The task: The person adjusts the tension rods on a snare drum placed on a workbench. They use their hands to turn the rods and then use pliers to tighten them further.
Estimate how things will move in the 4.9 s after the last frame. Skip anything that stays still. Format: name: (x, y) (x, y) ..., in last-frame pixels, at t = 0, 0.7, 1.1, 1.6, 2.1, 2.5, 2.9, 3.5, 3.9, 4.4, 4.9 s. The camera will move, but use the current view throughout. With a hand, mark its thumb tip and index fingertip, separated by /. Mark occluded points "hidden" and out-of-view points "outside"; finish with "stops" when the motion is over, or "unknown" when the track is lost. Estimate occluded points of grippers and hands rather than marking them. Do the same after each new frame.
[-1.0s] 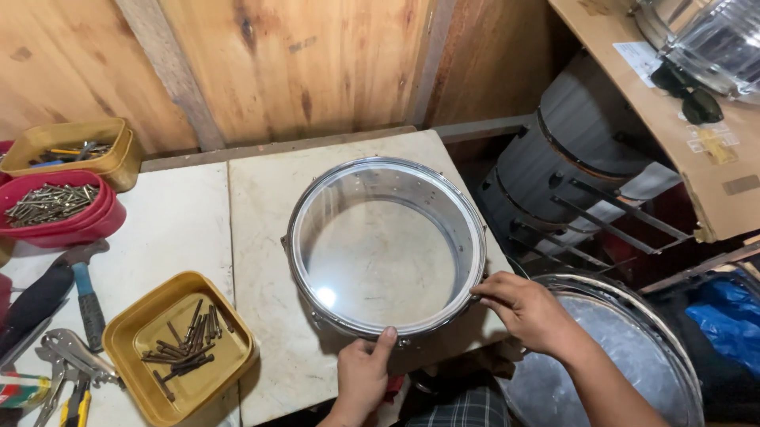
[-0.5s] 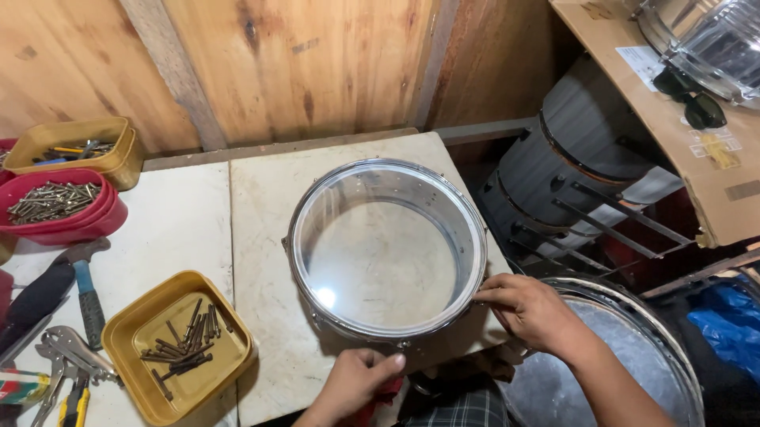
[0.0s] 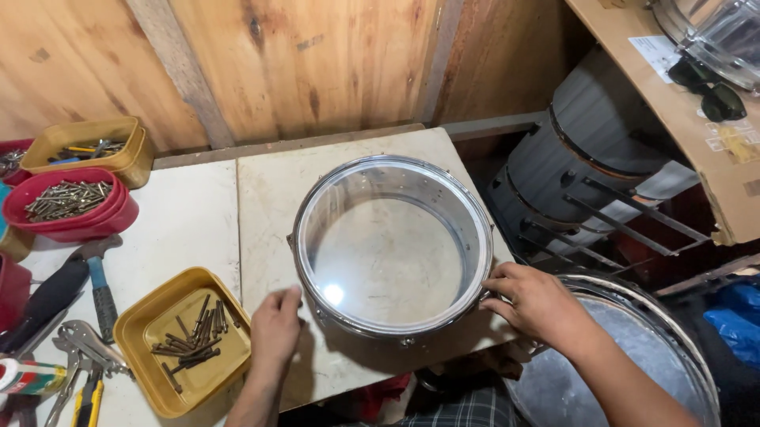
chrome snare drum with clear head: (393, 246) (371, 240) (365, 244) stops
small metal drum key: (487, 295) (475, 261) (469, 243) stops
left hand: (297, 287)/(299, 296) (292, 278)/(289, 311) (296, 293)/(290, 330) stops
right hand: (482, 306)/(482, 287) (465, 257)/(490, 252) (465, 225)/(489, 246) (479, 254)/(468, 228) (466, 224)/(491, 247) (484, 254)/(463, 228) (460, 246)/(478, 240) (489, 254)/(468, 225) (484, 254)/(462, 232) (458, 238)/(483, 246) (484, 217)/(515, 248)

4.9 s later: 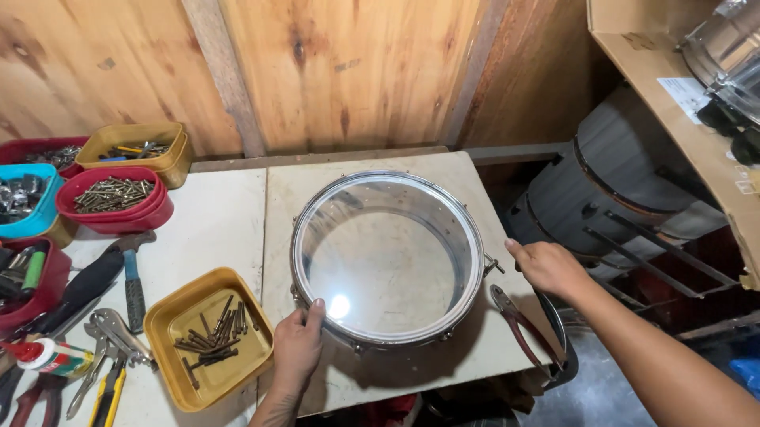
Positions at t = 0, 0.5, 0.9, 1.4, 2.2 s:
chrome snare drum with clear head: (387, 259) (387, 259) (380, 243) (377, 231) (377, 232)
small metal drum key: (493, 264) (491, 268) (476, 266) (469, 267) hidden
left hand: (319, 301)/(305, 336) (319, 301)/(306, 335) (309, 269)/(308, 293) (301, 242)/(298, 261) (300, 240)/(298, 258)
right hand: (506, 242)/(536, 275) (520, 266)/(484, 253) (487, 277)/(476, 259) (471, 279)/(462, 255) (457, 269)/(473, 259)

